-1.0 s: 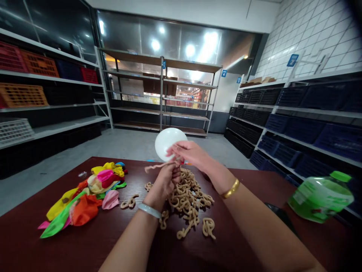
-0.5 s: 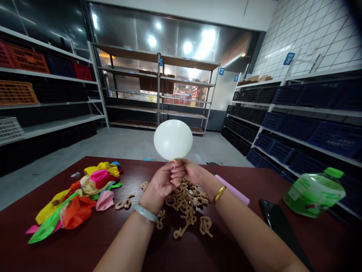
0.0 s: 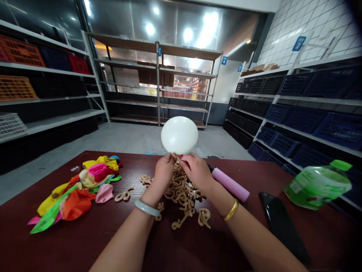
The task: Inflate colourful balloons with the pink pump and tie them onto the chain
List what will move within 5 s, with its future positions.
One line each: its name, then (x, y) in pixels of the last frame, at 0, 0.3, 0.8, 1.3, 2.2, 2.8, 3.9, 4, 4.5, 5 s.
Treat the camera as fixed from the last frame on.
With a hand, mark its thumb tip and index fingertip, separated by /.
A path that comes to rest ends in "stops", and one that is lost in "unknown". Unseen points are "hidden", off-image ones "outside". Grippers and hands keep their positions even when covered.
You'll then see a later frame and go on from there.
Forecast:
white balloon: (179, 135) (187, 138) (189, 139) (187, 136) (191, 138) (186, 135) stops
tan twisted tie: (176, 158) (183, 159) (186, 163) (189, 161) (188, 163) (189, 163) (187, 163) (188, 163) (187, 163) (197, 165)
right hand: (182, 161)/(181, 163) (187, 164)/(185, 168) (189, 163)/(189, 163) (194, 164)/(193, 166) (189, 163)/(190, 165) (194, 161)/(191, 164) (189, 164)/(189, 165) (190, 162)/(192, 165) unknown

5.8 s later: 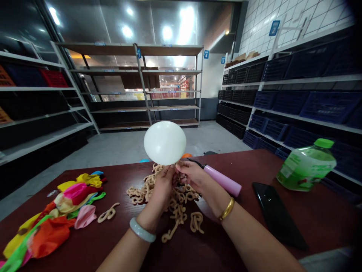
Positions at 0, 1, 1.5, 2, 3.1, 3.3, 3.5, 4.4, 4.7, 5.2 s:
white balloon: (165, 143) (158, 152) hidden hidden hidden hidden hidden hidden hidden hidden
light pink balloon: (85, 216) (85, 216) (85, 216) (107, 181) (146, 160) (144, 163) (141, 165) (154, 163) stops
pink hand pump: (219, 179) (219, 179) (219, 179) hidden (208, 174) (201, 170) (187, 180) (191, 177) (192, 177) (194, 175)
left hand: (174, 165)/(175, 173) (158, 163)/(161, 166) unknown
right hand: (175, 165)/(178, 170) (159, 142)/(160, 143) (90, 212)/(85, 211) (112, 176)/(108, 177) (205, 179)/(210, 168) (198, 176)/(202, 168) (187, 185)/(189, 174) stops

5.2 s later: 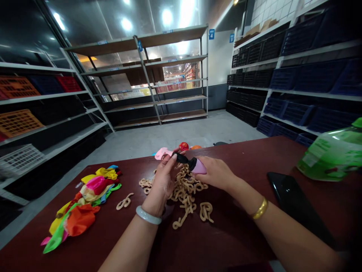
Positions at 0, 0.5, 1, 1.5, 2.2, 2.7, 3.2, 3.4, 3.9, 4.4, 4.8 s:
light pink balloon: (162, 154) (162, 154) (149, 154) (146, 157) (110, 156) (132, 150) (115, 155) (137, 152) (109, 154) (130, 152) (131, 149)
pink hand pump: (199, 166) (197, 170) (189, 173) (192, 183) (194, 173) (188, 175) (194, 178) (192, 178) (191, 177) (194, 174) (190, 172)
left hand: (174, 154)/(179, 150) (171, 153)/(174, 152) (161, 151)/(163, 152) (157, 150)/(161, 156) (130, 151)/(134, 156) (151, 151)/(153, 157) (137, 151)/(139, 158) (157, 153)/(159, 160) (135, 151)/(136, 156) (157, 153)/(157, 159) (157, 151)/(156, 157)
right hand: (195, 175)/(196, 164) (192, 178)/(194, 167) (187, 187)/(185, 167) (186, 194)/(181, 179) (194, 181)/(196, 170) (187, 185)/(188, 171) (193, 189)/(193, 176) (189, 189)/(189, 175) (191, 187)/(192, 174) (195, 180)/(198, 172) (190, 179)/(195, 170)

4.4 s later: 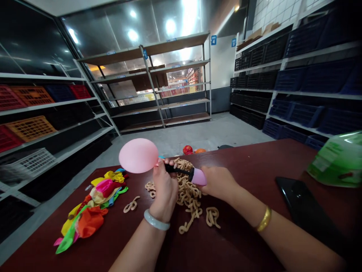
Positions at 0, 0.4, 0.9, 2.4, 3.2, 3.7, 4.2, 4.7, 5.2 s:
light pink balloon: (139, 156) (139, 153) (133, 156) (138, 154) (142, 157) (108, 163) (145, 157) (116, 159) (131, 156)
pink hand pump: (199, 178) (196, 176) (205, 171) (198, 176) (200, 177) (205, 174) (202, 177) stops
left hand: (163, 157)/(163, 163) (163, 155)/(162, 161) (160, 156)/(160, 162) (165, 157)/(166, 162) (175, 160)/(175, 165) (145, 157)/(144, 162) (171, 161)/(173, 166) (149, 157)/(149, 161) (163, 158)/(164, 163)
right hand: (200, 184)/(204, 176) (195, 183)/(201, 174) (206, 177)/(209, 167) (195, 182)/(201, 174) (199, 184)/(203, 176) (205, 181)/(208, 173) (201, 184)/(205, 178) stops

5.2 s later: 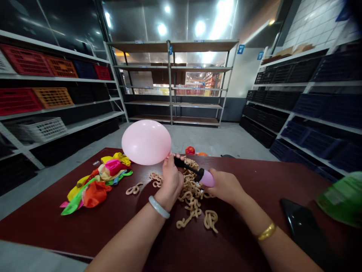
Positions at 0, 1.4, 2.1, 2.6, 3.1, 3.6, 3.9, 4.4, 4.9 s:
light pink balloon: (147, 142) (151, 137) (182, 143) (186, 145) (190, 145) (132, 134) (122, 136) (144, 129) (147, 128)
pink hand pump: (207, 179) (221, 173) (236, 193) stops
tan twisted tie: hidden hidden hidden hidden hidden hidden hidden (175, 166) (193, 144)
left hand: (175, 151)/(175, 156) (174, 152)/(175, 152) (200, 163)/(203, 157) (206, 167)/(210, 163) (206, 166)/(209, 164) (167, 145)/(163, 150) (149, 145)/(147, 151) (156, 150)/(152, 157) (168, 148)/(166, 150)
right hand: (205, 185)/(210, 179) (218, 176)/(216, 165) (207, 171)/(206, 169) (204, 175)/(207, 177) (204, 168)/(203, 174) (200, 171)/(202, 182) (185, 173)/(182, 174) (174, 170)/(174, 172) (189, 140)/(186, 145)

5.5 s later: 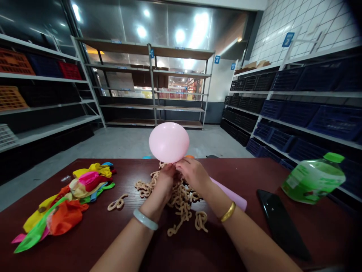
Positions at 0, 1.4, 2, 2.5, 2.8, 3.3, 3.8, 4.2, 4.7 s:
light pink balloon: (169, 142) (182, 146) (183, 143) (182, 141) (184, 146) (181, 144) (180, 146) stops
right hand: (178, 168)/(176, 170) (182, 167)/(181, 167) (183, 166)/(175, 169) (183, 163)/(182, 167) (181, 167)/(181, 171) (184, 166)/(183, 165) (185, 165)/(183, 166) stops

